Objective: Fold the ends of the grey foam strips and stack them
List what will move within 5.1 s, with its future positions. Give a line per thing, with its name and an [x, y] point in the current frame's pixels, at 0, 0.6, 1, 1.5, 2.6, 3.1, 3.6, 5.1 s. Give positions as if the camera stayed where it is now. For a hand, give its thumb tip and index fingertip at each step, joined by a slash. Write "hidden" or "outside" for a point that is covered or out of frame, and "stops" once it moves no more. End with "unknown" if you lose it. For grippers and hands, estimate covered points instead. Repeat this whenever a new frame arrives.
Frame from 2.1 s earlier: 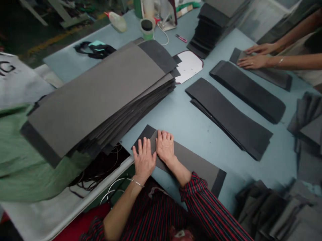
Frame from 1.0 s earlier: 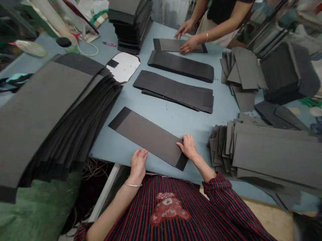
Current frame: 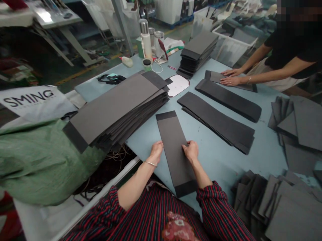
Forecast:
grey foam strip with brown leather backing: [175, 150] [176, 152] [175, 149] [175, 149] [184, 151] [212, 160] [212, 173] [208, 186]
left hand: [164, 148]/[164, 146] [167, 167]/[168, 164] [169, 172]/[170, 169] [171, 182]/[172, 180] [188, 185]/[185, 177] [219, 171]/[226, 161] [243, 192]/[249, 191] [249, 205]/[241, 203]
right hand: [184, 147]/[188, 144] [187, 159]/[191, 154] [188, 163]/[193, 158] [191, 175]/[195, 169] [201, 199]/[196, 178] [232, 194]/[225, 193] [254, 208]/[243, 203] [251, 212]/[240, 209]

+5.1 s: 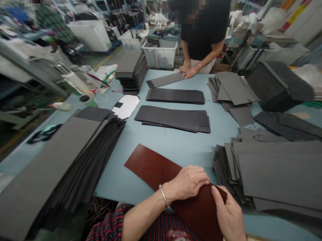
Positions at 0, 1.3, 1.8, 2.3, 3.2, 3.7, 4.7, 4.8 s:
grey foam strip with brown leather backing: [176, 189] [163, 190] [185, 189] [155, 176] [65, 175] [56, 135] stops
left hand: [208, 183]/[206, 184] [195, 178]/[196, 181] [165, 160]/[163, 167] [131, 190]/[138, 204] outside [70, 178]/[76, 172] [133, 114]/[131, 114] [132, 112]/[131, 113]
right hand: [213, 188]/[209, 188] [207, 187]/[203, 193] [228, 167]/[222, 168] [198, 149]/[196, 146] [87, 142]/[95, 143] [134, 125]/[134, 125] [158, 121]/[158, 118] [158, 120]/[158, 118]

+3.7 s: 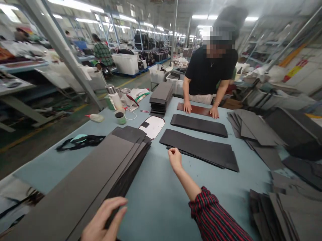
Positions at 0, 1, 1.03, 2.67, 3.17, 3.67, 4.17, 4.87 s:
long black strip: [196, 147] [196, 146] [196, 146] outside stops
left hand: [123, 211]/[123, 202] [164, 138]/[162, 138] [164, 137]/[162, 137] [209, 214]/[203, 206] outside [300, 231]/[294, 225] [319, 233]/[306, 231] outside
right hand: [169, 152]/[169, 152] [185, 149]/[185, 146] [186, 148]/[185, 146] outside outside outside outside outside

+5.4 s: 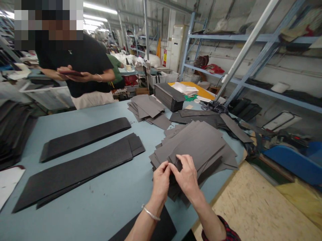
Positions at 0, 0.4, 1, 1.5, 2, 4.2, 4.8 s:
grey foam sheet: [196, 146] [198, 150] [199, 145] [268, 125] [118, 230] outside outside
left hand: [172, 164]/[173, 163] [167, 162]/[167, 164] [184, 165]/[179, 157] [183, 177]/[184, 167] [100, 237]/[99, 205] unknown
right hand: [172, 163]/[176, 157] [189, 152]/[187, 153] [186, 169]/[186, 153] [238, 144]/[240, 144] [140, 238]/[142, 223] [144, 209]/[143, 204] [144, 209]/[143, 204]

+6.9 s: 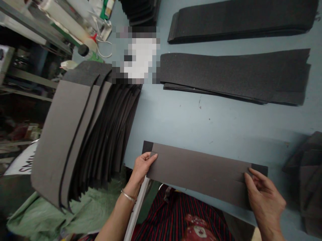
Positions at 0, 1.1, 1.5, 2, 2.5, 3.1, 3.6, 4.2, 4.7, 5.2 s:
grey foam sheet: [197, 173] [178, 159] [181, 157] stops
left hand: [158, 155]/[158, 156] [218, 174]/[220, 163] [222, 177]/[224, 164] [233, 187]/[245, 174] [227, 194]/[237, 184] [226, 194]/[231, 190] [228, 200]/[228, 190] [136, 166]/[137, 166] [138, 160]/[138, 163] [139, 160]/[138, 162]
right hand: [247, 174]/[252, 169] [236, 163]/[234, 156] [261, 191]/[252, 180] [252, 200]/[248, 192] [242, 199]/[239, 194] [240, 197]/[237, 192] [224, 158]/[227, 147] [156, 141]/[157, 133] [147, 140]/[150, 133] [139, 151]/[145, 133]

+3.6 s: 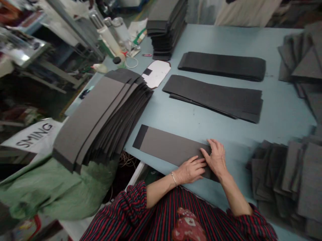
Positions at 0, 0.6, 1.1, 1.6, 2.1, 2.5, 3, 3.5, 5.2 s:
long black strip: [176, 150] [176, 150] [176, 150] [176, 150] [176, 150] [176, 150] [176, 150] [176, 150] [179, 162]
left hand: [204, 181]/[206, 175] [137, 150]/[137, 151] [139, 146]/[138, 150] [140, 147]/[138, 150] [140, 147]/[138, 150] [140, 147]/[139, 150] [140, 146]/[139, 150] [141, 141]/[139, 138] [187, 153]/[186, 143]
right hand: [205, 150]/[208, 143] [157, 133]/[159, 128] [149, 132]/[153, 128] [142, 139]/[149, 126] [141, 140]/[149, 126] [141, 140]/[151, 126] [146, 131]/[152, 127] [149, 129]/[152, 127] unknown

